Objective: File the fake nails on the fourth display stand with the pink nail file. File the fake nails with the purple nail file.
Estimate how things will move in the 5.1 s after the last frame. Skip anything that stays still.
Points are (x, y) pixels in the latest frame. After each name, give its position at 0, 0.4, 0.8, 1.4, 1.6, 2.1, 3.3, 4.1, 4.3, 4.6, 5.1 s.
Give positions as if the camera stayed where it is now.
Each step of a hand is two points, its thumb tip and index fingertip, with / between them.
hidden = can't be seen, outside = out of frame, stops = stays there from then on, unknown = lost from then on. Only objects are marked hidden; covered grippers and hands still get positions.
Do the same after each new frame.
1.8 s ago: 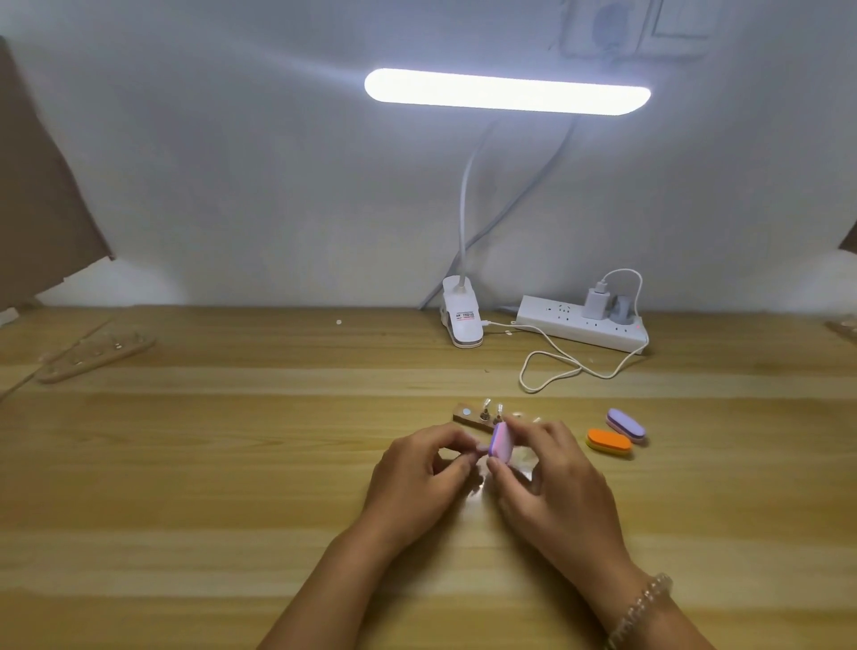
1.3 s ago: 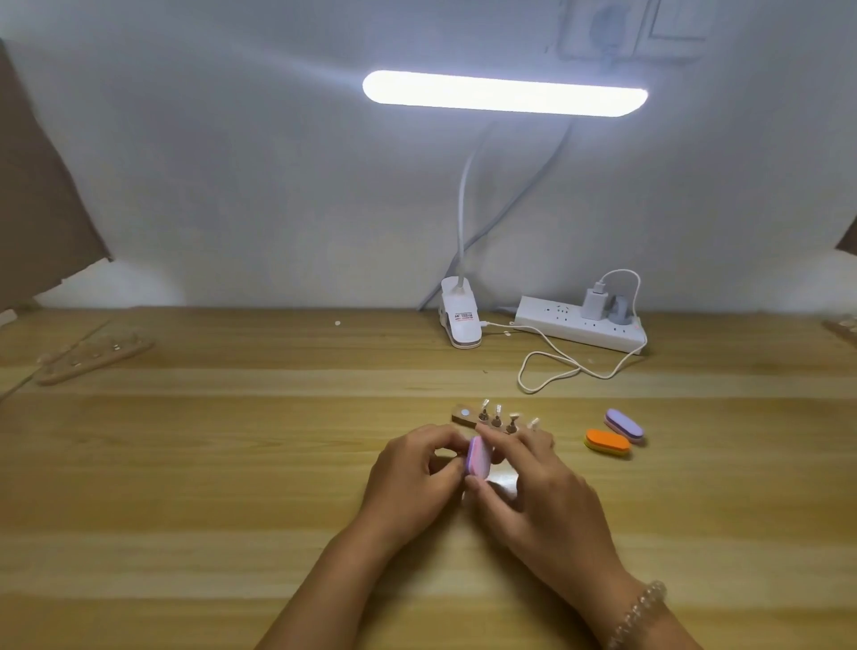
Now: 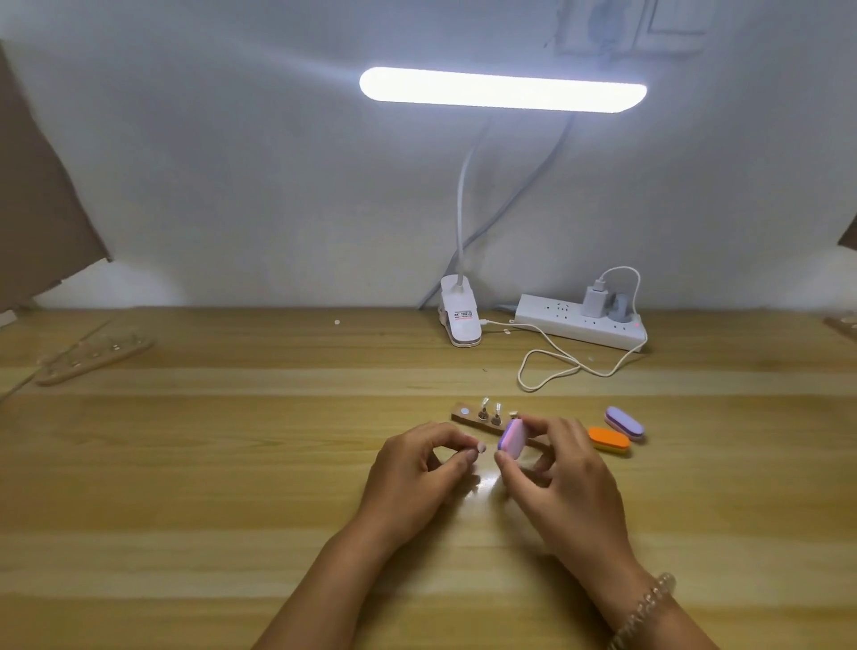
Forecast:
pink and purple nail buffer: (512, 438) (485, 456) (484, 458) (491, 449) (483, 460) (481, 454) (519, 420) (558, 409) (558, 408) (557, 410) (500, 448)
fake nail on metal peg: (478, 449) hidden hidden hidden hidden hidden (469, 436) (469, 400) stops
left hand: (474, 455)/(482, 454) (469, 453)/(482, 450) (469, 456)/(488, 448) (470, 455)/(483, 451) (469, 455)/(483, 453) (466, 450)/(481, 451) (469, 440)/(474, 443) (467, 401)/(467, 402) (479, 408)/(473, 388) (487, 411)/(485, 404) (494, 458)/(495, 445)
right hand: (496, 461)/(510, 428) (475, 485)/(483, 436) (479, 487)/(481, 436) (480, 481)/(492, 440) (472, 486)/(484, 446) (469, 480)/(475, 430) (506, 435)/(519, 417) (552, 405)/(551, 416) (553, 404)/(553, 416) (550, 405)/(552, 417) (485, 468)/(508, 436)

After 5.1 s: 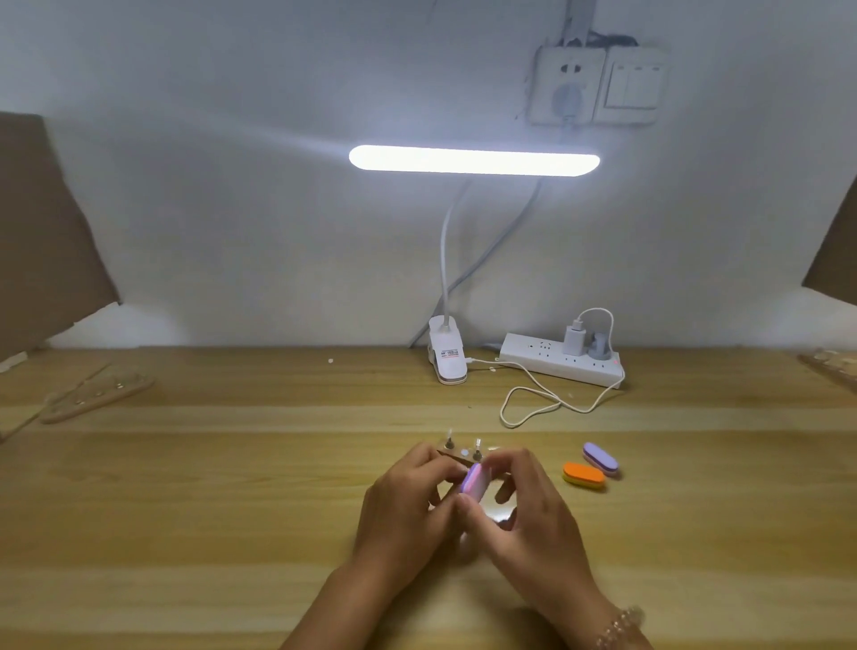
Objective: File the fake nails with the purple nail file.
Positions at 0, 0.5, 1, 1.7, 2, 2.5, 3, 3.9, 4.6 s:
pink and purple nail buffer: (474, 482) (474, 484) (504, 471) (487, 462) (491, 462) (477, 475) (482, 473) (507, 460) (490, 464)
fake nail on metal peg: (469, 456) (474, 467) (481, 479) (476, 473) (478, 477) hidden hidden (467, 469) hidden
left hand: (470, 492)/(472, 480) (470, 486)/(479, 480) (483, 490)/(485, 489) (479, 482)/(481, 478) (477, 485)/(482, 478) (465, 485)/(476, 477) (470, 490)/(480, 490) (465, 474)/(479, 486) (472, 484)/(485, 489)
right hand: (460, 502)/(482, 471) (460, 500)/(483, 484) (527, 460)/(505, 487) (489, 469)/(472, 459) (483, 474)/(477, 446) (472, 496)/(472, 468) (470, 489)/(488, 487) (492, 474)/(517, 477) (472, 481)/(498, 481)

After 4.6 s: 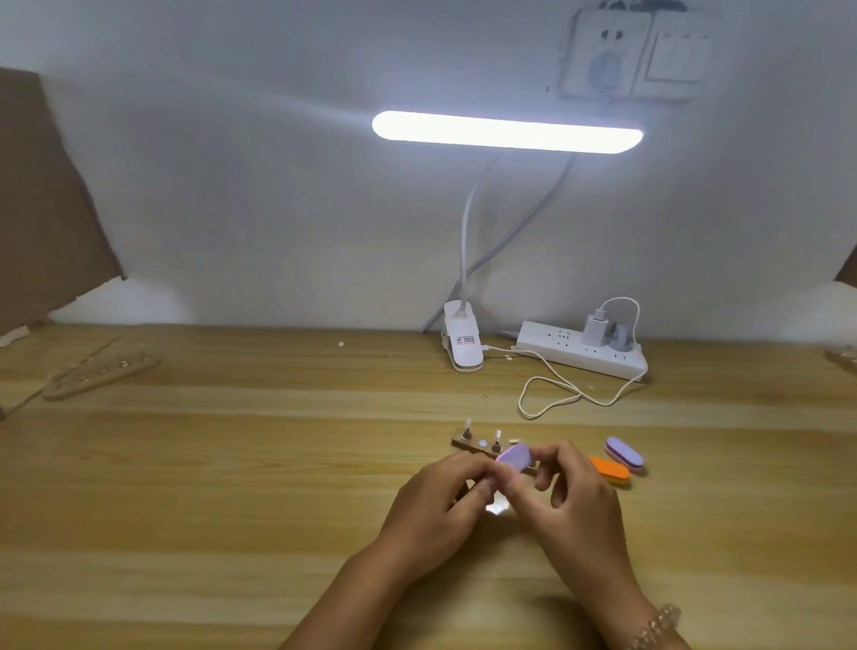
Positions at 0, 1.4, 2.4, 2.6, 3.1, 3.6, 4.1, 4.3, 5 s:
pink and purple nail buffer: (514, 458) (502, 472) (501, 472) (501, 476) (509, 457) (494, 468) (549, 428) (552, 427) (545, 433)
left hand: (495, 478)/(508, 483) (490, 476)/(507, 474) (488, 480)/(503, 463) (489, 486)/(506, 471) (500, 476)/(504, 474) (491, 481)/(509, 480) (473, 425)/(474, 427) (485, 424)/(482, 423) (502, 450)/(501, 430)
right hand: (495, 475)/(523, 476) (490, 489)/(514, 482) (485, 490)/(520, 488) (485, 493)/(519, 489) (498, 469)/(514, 460) (490, 488)/(500, 465) (546, 428)/(544, 442) (558, 431)/(545, 442) (552, 436)/(539, 448)

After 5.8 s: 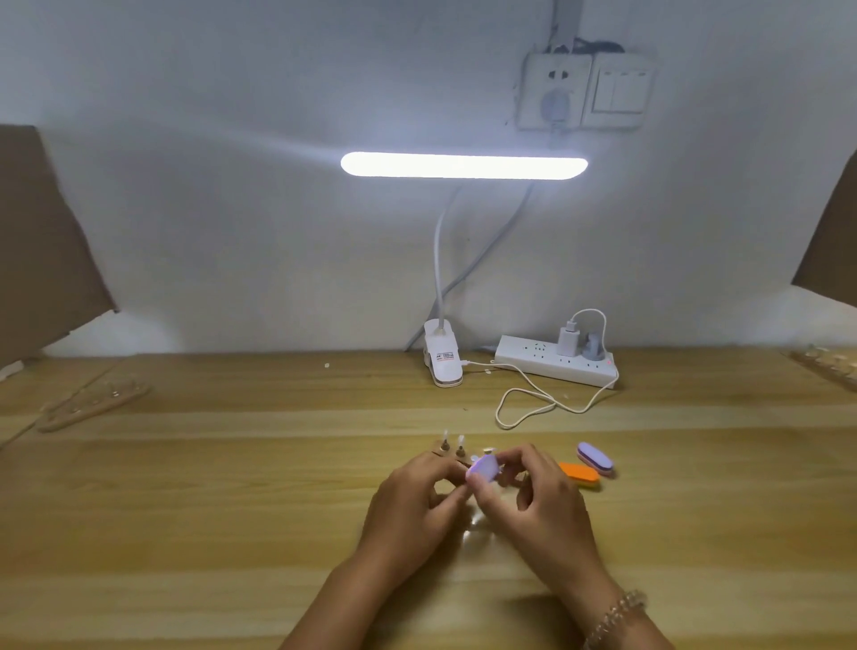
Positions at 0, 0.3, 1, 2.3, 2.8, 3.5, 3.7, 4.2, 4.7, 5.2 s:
pink and purple nail buffer: (483, 469) (475, 484) (493, 474) (476, 480) (514, 452) (475, 472) (475, 476) (492, 462) (496, 467) (487, 464)
right hand: (471, 483)/(491, 478) (463, 497)/(497, 491) (479, 481)/(507, 490) (463, 498)/(494, 492) (487, 465)/(520, 466) (461, 488)/(488, 480) (461, 494)/(485, 481) (477, 472)/(497, 476) (476, 475)/(514, 486) (478, 472)/(498, 478)

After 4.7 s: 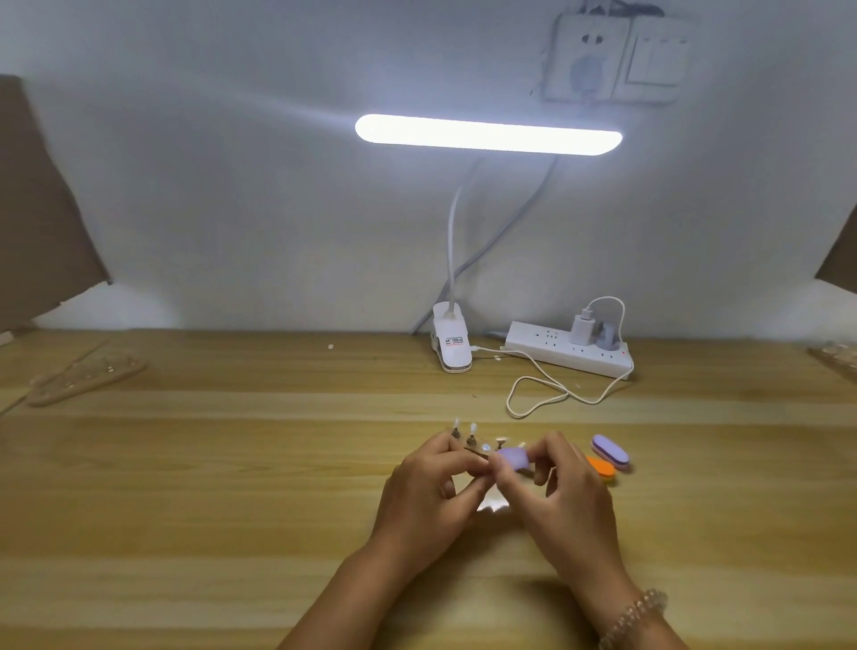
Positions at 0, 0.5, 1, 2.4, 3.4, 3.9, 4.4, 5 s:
pink and purple nail buffer: (513, 460) (504, 456) (502, 461) (500, 459) (534, 436) (533, 435) (515, 448) (492, 475)
fake nail on metal peg: hidden (485, 463) (483, 462) (484, 461) (490, 438) stops
fake nail on metal peg: (501, 442) (501, 442) (501, 442) (501, 442) (501, 442) (503, 445) (486, 460) hidden
left hand: (494, 478)/(495, 470) (488, 469)/(494, 467) (483, 473)/(495, 468) (484, 470)/(495, 468) (491, 438)/(487, 436) (501, 452)/(501, 443) (482, 465)/(481, 464) (479, 487)/(496, 483)
right hand: (491, 467)/(531, 480) (495, 464)/(514, 471) (487, 477)/(512, 472) (485, 477)/(505, 464) (527, 438)/(539, 453) (527, 438)/(537, 450) (500, 463)/(521, 457) (482, 493)/(498, 484)

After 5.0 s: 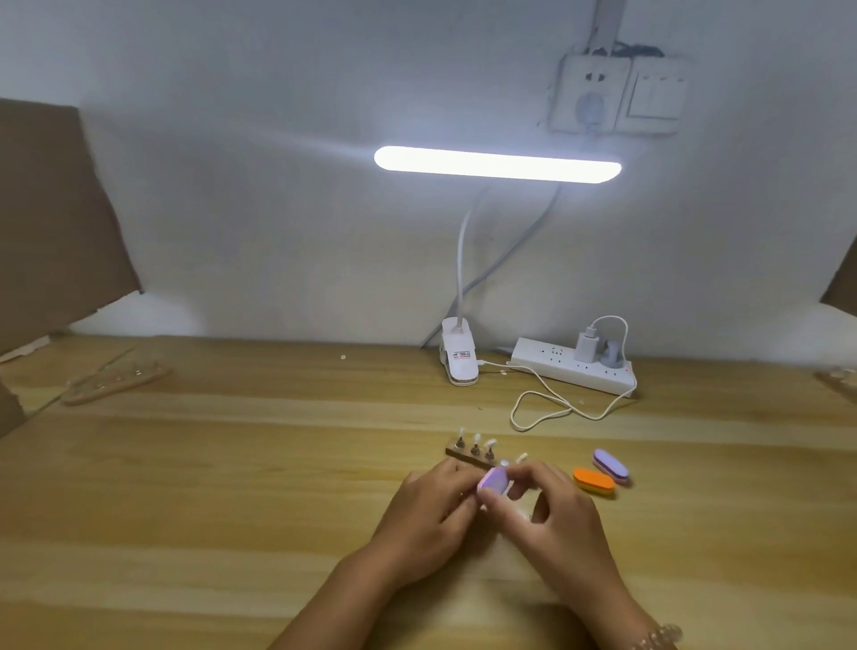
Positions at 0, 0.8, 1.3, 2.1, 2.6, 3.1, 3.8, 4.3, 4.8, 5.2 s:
pink and purple nail buffer: (493, 482) (490, 483) (490, 477) (487, 487) (520, 461) (494, 470) (492, 482) (491, 470) (484, 483) (509, 460)
left hand: (481, 494)/(497, 492) (483, 486)/(490, 484) (476, 483)/(492, 486) (477, 484)/(491, 489) (482, 477)/(494, 481) (476, 482)/(492, 479) (482, 495)/(496, 488) (481, 486)/(496, 486) (475, 490)/(499, 486) (471, 472)/(490, 478)
right hand: (483, 500)/(499, 491) (479, 501)/(499, 494) (479, 492)/(494, 479) (476, 508)/(490, 493) (504, 474)/(520, 472) (479, 489)/(504, 487) (475, 500)/(508, 496) (478, 488)/(495, 474) (472, 505)/(489, 485) (493, 480)/(511, 462)

